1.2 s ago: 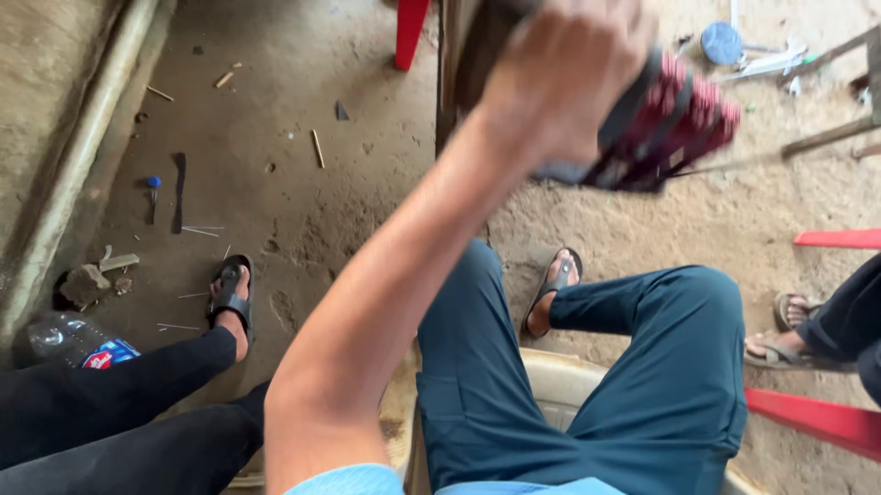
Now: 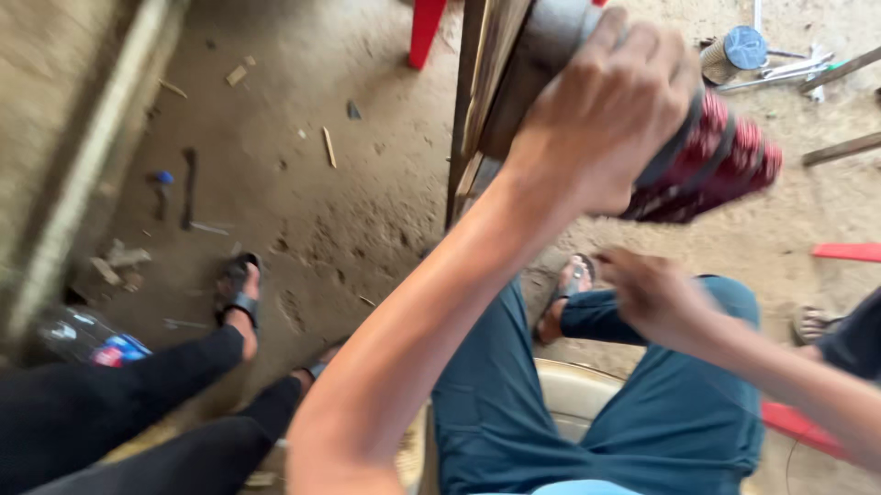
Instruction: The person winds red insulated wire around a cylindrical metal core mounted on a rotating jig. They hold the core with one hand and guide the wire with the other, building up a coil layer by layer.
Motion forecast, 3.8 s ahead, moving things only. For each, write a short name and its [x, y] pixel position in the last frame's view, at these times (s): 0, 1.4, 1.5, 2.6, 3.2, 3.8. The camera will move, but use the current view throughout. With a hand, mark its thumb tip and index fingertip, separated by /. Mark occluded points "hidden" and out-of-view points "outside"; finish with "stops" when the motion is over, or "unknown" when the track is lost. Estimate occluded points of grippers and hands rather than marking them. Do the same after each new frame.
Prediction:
stepped metal core with red coils: [661, 135] [654, 114] [667, 160] [661, 122] [654, 153] [647, 119]
red insulated wire strand: [596, 241] [702, 226] [752, 117] [599, 240] [601, 229] [603, 219]
left hand: [616, 124]/[664, 53] [608, 121]/[648, 48] [627, 147]/[679, 86] [607, 127]/[662, 49] [597, 153]/[657, 77] [585, 134]/[649, 34]
right hand: [641, 270]/[620, 249] [707, 263]/[689, 248] [768, 124]/[753, 106] [659, 314]/[633, 300] [594, 228]/[591, 208] [601, 236]/[607, 229]

